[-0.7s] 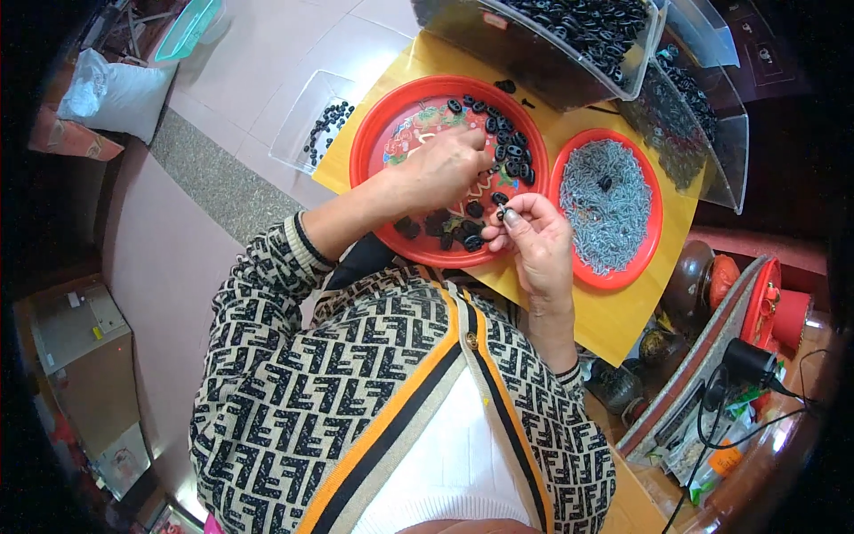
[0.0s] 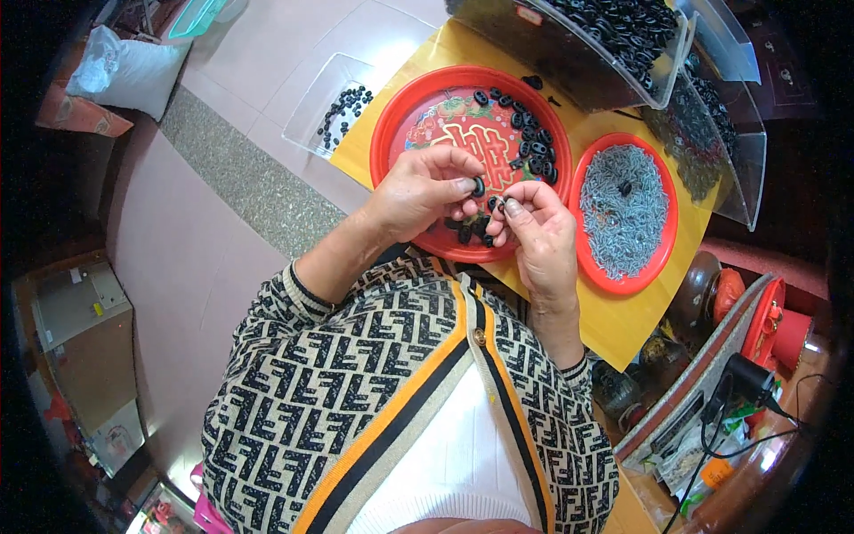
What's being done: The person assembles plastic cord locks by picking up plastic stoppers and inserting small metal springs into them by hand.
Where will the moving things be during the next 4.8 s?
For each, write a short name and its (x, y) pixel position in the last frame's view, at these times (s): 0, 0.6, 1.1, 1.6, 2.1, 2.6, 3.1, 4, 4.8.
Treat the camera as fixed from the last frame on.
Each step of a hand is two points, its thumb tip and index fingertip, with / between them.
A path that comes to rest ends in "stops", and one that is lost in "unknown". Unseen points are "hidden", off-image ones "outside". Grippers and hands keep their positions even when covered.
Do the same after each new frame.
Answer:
black oval cord lock body: (478, 187) (477, 195) (471, 194) (474, 201) (474, 202) (478, 209) (484, 195) hidden hidden
small black plastic stopper: (504, 204) (488, 200) (491, 202) (491, 202) (487, 202) (485, 209) (490, 195) hidden hidden
left hand: (473, 181)/(479, 171) (472, 199)/(477, 185) (466, 201)/(477, 181) (472, 211)/(484, 187) (474, 210)/(485, 191) (476, 218)/(485, 200) (480, 205)/(493, 185) (452, 193)/(454, 173) (450, 103)/(450, 95)
right hand: (510, 201)/(505, 195) (499, 199)/(493, 192) (499, 202)/(500, 195) (494, 206)/(498, 201) (488, 205)/(491, 200) (491, 208)/(491, 203) (499, 194)/(492, 186) (536, 169)/(529, 162) (528, 175)/(525, 164)

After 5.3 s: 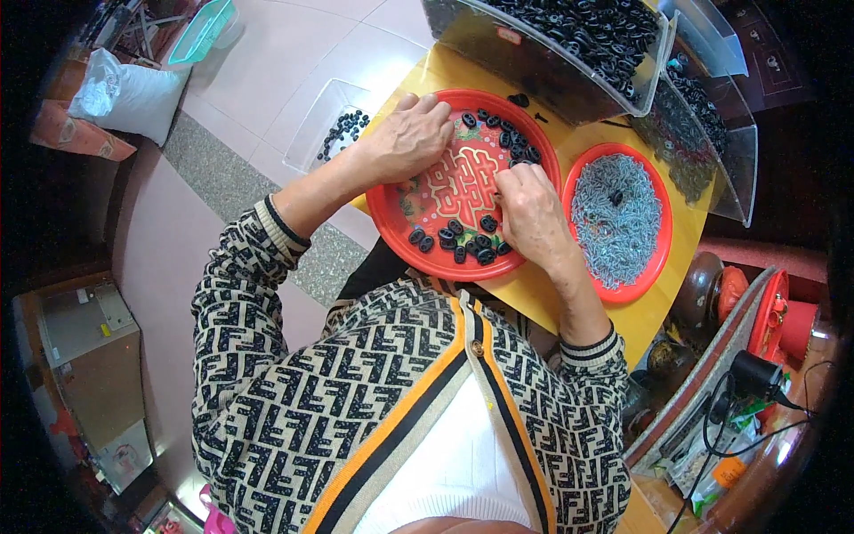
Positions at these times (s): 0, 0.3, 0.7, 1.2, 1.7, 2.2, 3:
small black plastic stopper: (496, 195) (495, 199) (487, 207) (484, 202) (459, 192) (442, 194) (450, 196)
small metal spring: hidden hidden hidden (459, 185) (456, 191) (442, 189) (446, 195)
left hand: (437, 142)/(437, 132) (432, 143)/(434, 133) (415, 134)/(420, 126) (452, 189)/(456, 171) (447, 200)/(451, 178) (437, 190)/(441, 176) (438, 190)/(444, 190)
right hand: (511, 200)/(506, 190) (503, 204)/(501, 193) (493, 212)/(490, 204) (485, 206)/(481, 196) (470, 211)/(462, 190) (453, 205)/(447, 192) (455, 200)/(450, 195)

